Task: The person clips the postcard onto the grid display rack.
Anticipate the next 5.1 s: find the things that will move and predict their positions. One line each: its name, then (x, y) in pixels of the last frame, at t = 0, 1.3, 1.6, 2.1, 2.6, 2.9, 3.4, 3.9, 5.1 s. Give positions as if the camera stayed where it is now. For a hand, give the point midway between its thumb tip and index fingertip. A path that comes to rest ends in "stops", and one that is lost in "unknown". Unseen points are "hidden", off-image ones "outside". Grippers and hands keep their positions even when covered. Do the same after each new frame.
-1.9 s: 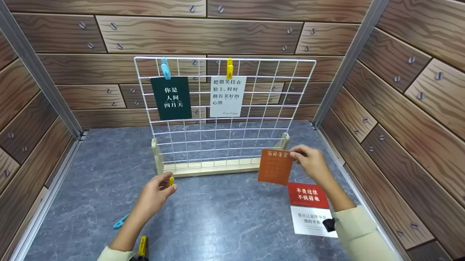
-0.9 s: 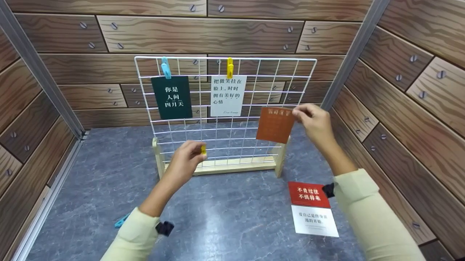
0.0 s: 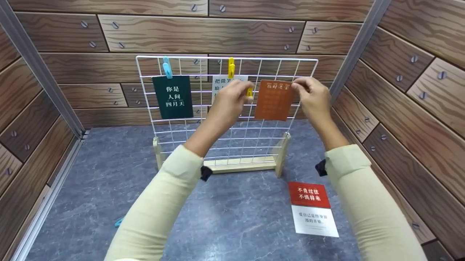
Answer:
yellow clothespin: (250, 91) (278, 67) (282, 66) (284, 69) stops
left hand: (260, 98) (287, 73) (290, 72) (293, 73) (295, 71) (295, 70) (291, 73) (284, 79) (236, 129)
right hand: (298, 88) (299, 81) (299, 81) (299, 81) (299, 81) (299, 81) (300, 80) (299, 80) (310, 108)

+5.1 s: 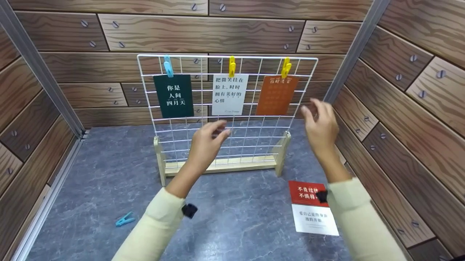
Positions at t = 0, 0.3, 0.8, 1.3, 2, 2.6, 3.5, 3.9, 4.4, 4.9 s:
red postcard: (309, 194) (309, 194) (309, 194) (309, 194) (310, 193) (310, 192) (312, 187) (308, 183) (300, 179) (299, 183)
yellow clothespin: (145, 245) (145, 245) (145, 245) (145, 245) (145, 245) (145, 243) (151, 232) (150, 227) (152, 222) (158, 218)
left hand: (236, 131) (223, 147) (187, 171) (163, 197) (153, 230) (157, 251) (158, 238) (159, 229) (160, 217) (166, 213)
right hand: (311, 109) (311, 135) (318, 170) (323, 188) (322, 190) (322, 189) (329, 182) (326, 178) (319, 176) (318, 178)

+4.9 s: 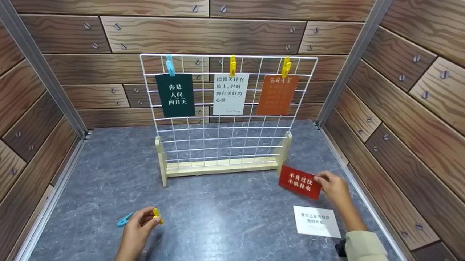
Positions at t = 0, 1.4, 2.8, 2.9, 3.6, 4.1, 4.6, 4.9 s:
red postcard: (300, 183) (237, 186) (202, 158) (199, 156) (197, 151) stops
yellow clothespin: (158, 215) (168, 190) (179, 153) (180, 150) (183, 144) (186, 140) (190, 138) (191, 137)
left hand: (167, 213) (179, 193) (189, 155) (189, 153) (193, 146) (196, 143) (199, 140) (201, 140)
right hand: (319, 179) (259, 179) (223, 152) (221, 151) (218, 146) stops

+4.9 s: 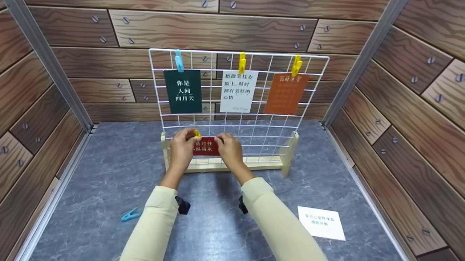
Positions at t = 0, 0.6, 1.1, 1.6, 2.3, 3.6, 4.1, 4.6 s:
left hand: (207, 137) (209, 137) (209, 135) (210, 135) (197, 150) (143, 206) (143, 213) (148, 213)
right hand: (223, 142) (223, 142) (224, 142) (224, 142) (239, 150) (317, 196) (329, 210) (331, 216)

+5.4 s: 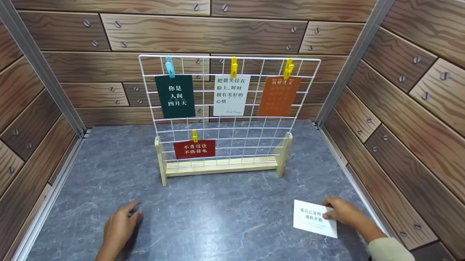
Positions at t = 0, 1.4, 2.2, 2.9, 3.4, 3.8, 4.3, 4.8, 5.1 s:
white landscape postcard: (315, 219) (279, 190) (263, 183) (256, 169) (251, 158) (250, 150) stops
blue clothespin: (134, 211) (167, 193) (191, 181) (210, 171) (220, 166) (227, 166) (235, 158) (240, 150) (243, 144)
left hand: (150, 209) (179, 194) (203, 183) (221, 173) (231, 168) (236, 168) (244, 160) (248, 152) (251, 146)
right hand: (326, 213) (301, 192) (283, 182) (277, 165) (273, 154) (271, 146) (271, 142) stops

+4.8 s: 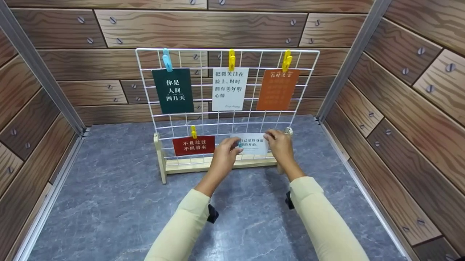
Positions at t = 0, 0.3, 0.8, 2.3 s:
blue clothespin: (239, 145) (242, 139) (250, 133) hidden
left hand: (248, 147) (251, 141) (259, 135) unknown

